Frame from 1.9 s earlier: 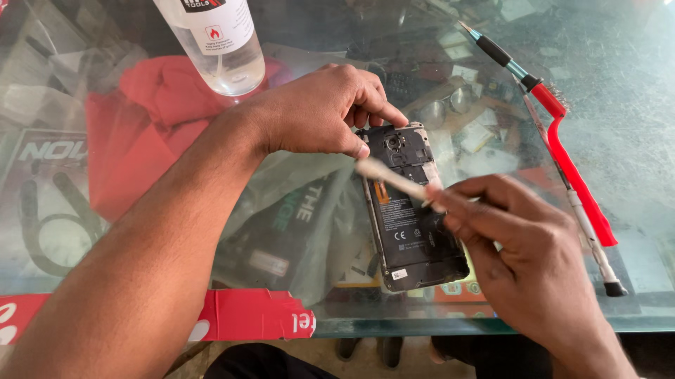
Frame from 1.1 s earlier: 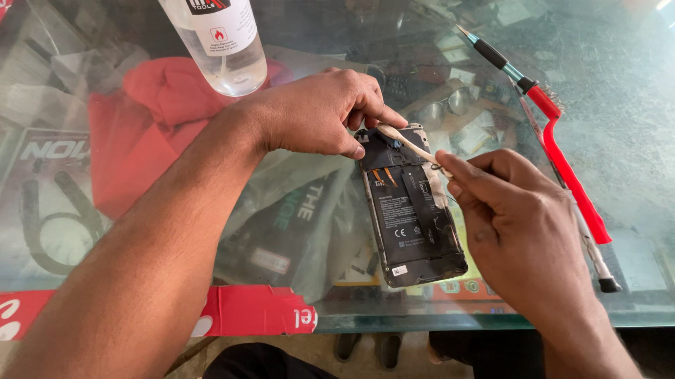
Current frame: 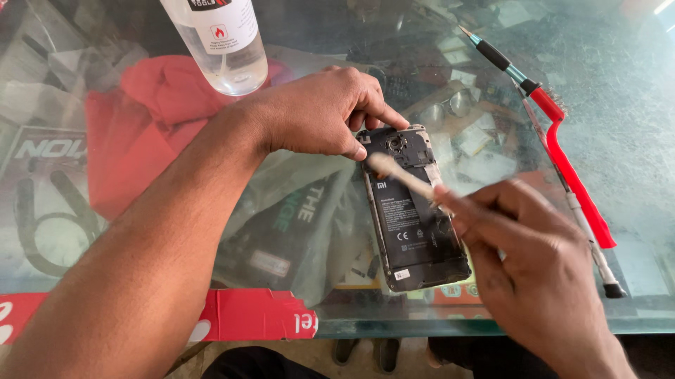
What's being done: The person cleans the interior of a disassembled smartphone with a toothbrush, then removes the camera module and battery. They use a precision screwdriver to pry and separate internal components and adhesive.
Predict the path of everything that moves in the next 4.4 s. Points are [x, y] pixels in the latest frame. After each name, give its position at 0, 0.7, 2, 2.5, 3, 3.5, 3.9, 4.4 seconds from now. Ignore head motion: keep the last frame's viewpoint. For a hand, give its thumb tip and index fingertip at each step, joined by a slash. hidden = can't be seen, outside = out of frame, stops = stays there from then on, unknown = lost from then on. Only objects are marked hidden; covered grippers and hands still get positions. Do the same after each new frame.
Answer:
cream toothbrush: [430, 193] [491, 158] [371, 213] [366, 319] [406, 367] outside outside outside
left hand: [357, 159]/[409, 128] [381, 122]/[434, 91] [322, 148]/[372, 122] [312, 164]/[363, 137] [325, 175]/[377, 147] [359, 193]/[415, 164] [368, 208]/[431, 175] [353, 210]/[415, 176]
right hand: [463, 224]/[439, 195] [514, 194]/[495, 165] [420, 237]/[399, 218] [433, 330]/[384, 307] outside/[434, 356] outside outside outside

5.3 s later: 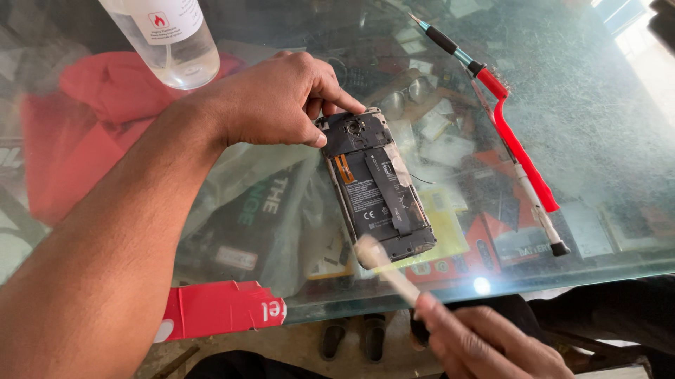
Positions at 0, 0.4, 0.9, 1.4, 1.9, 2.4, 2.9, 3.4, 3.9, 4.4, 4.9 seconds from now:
cream toothbrush: [413, 297] [451, 241] [428, 239] [451, 190] [489, 133] [473, 107] stops
small whitish tape strip: [398, 165] [398, 165] [398, 165] [398, 165] [398, 165] [398, 165] [396, 145] [405, 145] [415, 136] [419, 136] [417, 150]
left hand: [318, 148]/[363, 113] [323, 148]/[370, 114] [338, 142]/[385, 107] [355, 132]/[404, 96] [341, 128]/[389, 93] [312, 117]/[358, 83] [315, 124]/[361, 88] [319, 122]/[369, 87] [362, 130]/[377, 76] [365, 138]/[378, 83] [358, 141]/[372, 86]
right hand: [446, 342]/[431, 296] [475, 283]/[464, 252] [468, 275]/[447, 240] [500, 205]/[490, 169] [527, 152]/[530, 117] [414, 126]/[409, 123] [395, 119]/[403, 117] [400, 123]/[414, 116] [413, 113]/[428, 111] [424, 124]/[434, 116] [414, 129]/[412, 114]

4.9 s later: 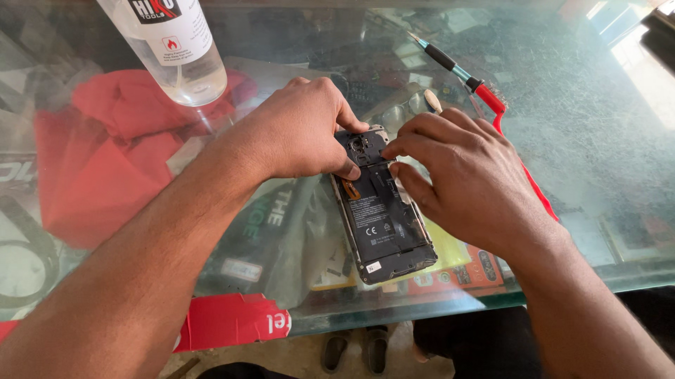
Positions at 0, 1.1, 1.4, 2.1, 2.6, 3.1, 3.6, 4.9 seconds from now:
small whitish tape strip: [402, 189] [416, 196] [413, 206] [405, 160] [418, 153] [397, 134] [338, 94] [324, 73]
left hand: [350, 178]/[362, 128] [363, 159]/[373, 114] [349, 172]/[361, 125] [355, 183]/[356, 132] [422, 181]/[436, 137] [390, 121]/[392, 100] [335, 80]/[335, 70] [311, 82]/[317, 79]
right hand: [399, 172]/[397, 158] [433, 194]/[440, 191] [430, 209]/[438, 207] [432, 173]/[435, 167] [448, 185]/[456, 181] [423, 201]/[437, 175] [427, 198]/[435, 179] [374, 142]/[365, 113]

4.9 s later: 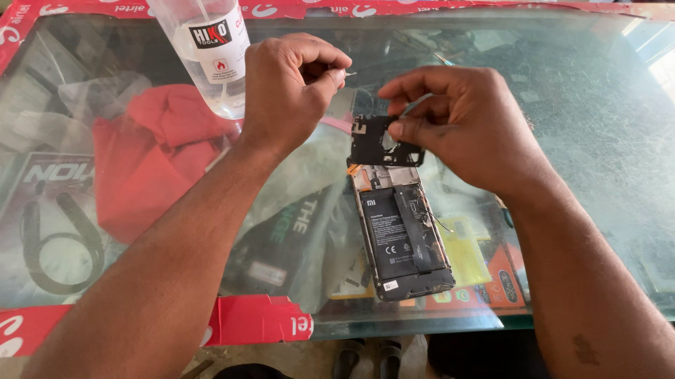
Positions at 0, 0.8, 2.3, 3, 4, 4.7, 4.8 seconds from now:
small whitish tape strip: [349, 74] [345, 100] [296, 174] hidden hidden hidden hidden
black motherboard cover plate: [386, 142] [329, 184] stops
camera module with orange flex cable: [355, 168] [355, 168] [388, 160] [390, 148] [386, 136] [375, 145] [375, 146]
left hand: [337, 71]/[343, 68] [340, 82]/[340, 80] [279, 173]/[296, 166] [379, 150]/[386, 117] [377, 142]/[367, 105] [367, 124]/[372, 124] [365, 124]/[375, 123]
right hand: [399, 132]/[391, 102] [341, 151]/[329, 150] [409, 166]/[399, 141] [396, 131]/[388, 121] [391, 129]/[386, 106] [387, 154]/[390, 111] [386, 151]/[389, 112]

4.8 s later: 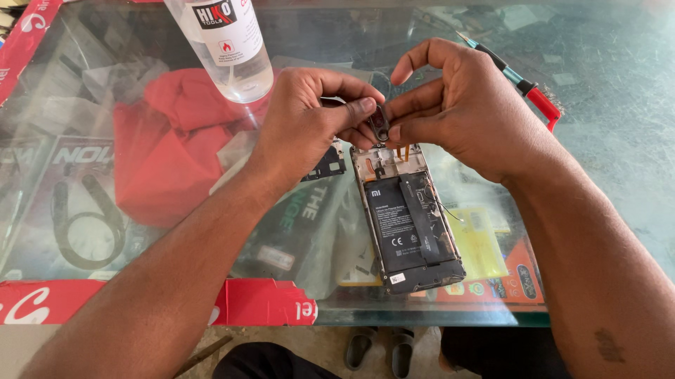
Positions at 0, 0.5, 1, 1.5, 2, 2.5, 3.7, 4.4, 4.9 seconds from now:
camera module with orange flex cable: [380, 124] [379, 126] [382, 125] [388, 133] [357, 115] [310, 153] [309, 181] stops
left hand: [369, 99]/[380, 98] [365, 106]/[379, 97] [371, 118]/[365, 84] [377, 126]/[346, 84] [340, 104]/[361, 81] [309, 131]/[315, 133] [364, 144]/[374, 117] [379, 140]/[382, 135] [382, 161]/[397, 165]
right hand: [393, 130]/[397, 85] [390, 132]/[399, 89] [397, 123]/[400, 90] [403, 128]/[407, 95] [402, 101]/[400, 83] [411, 76]/[414, 66] [429, 66]/[429, 66] [427, 272]/[443, 238] [419, 291]/[436, 245]

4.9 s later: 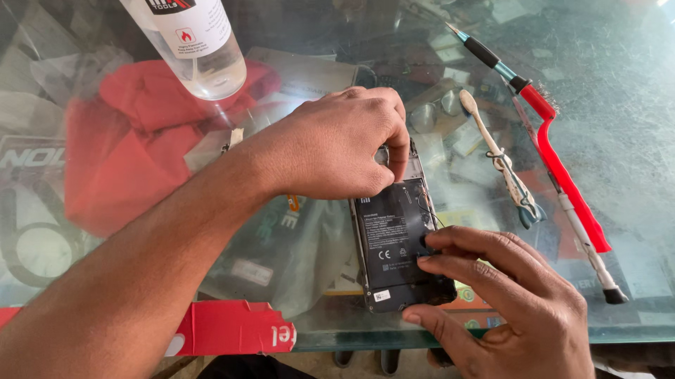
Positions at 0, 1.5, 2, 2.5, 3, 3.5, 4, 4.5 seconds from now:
black phone battery: [394, 234] [406, 206] [400, 115] [406, 141] [399, 141] [438, 116] [404, 142] [405, 142]
left hand: [371, 176]/[387, 178] [394, 174]/[400, 143] [378, 58]/[370, 28] [399, 87]/[392, 33] [365, 143]/[390, 135] [384, 127]/[417, 67] [399, 124]/[399, 101] [377, 119]/[405, 93]
right hand: [411, 316]/[429, 267] [414, 310]/[442, 300] [412, 311]/[442, 299] [436, 153]/[448, 87] [407, 189]/[447, 141] [448, 149]/[460, 127] [421, 183]/[413, 157] [428, 180]/[413, 155]

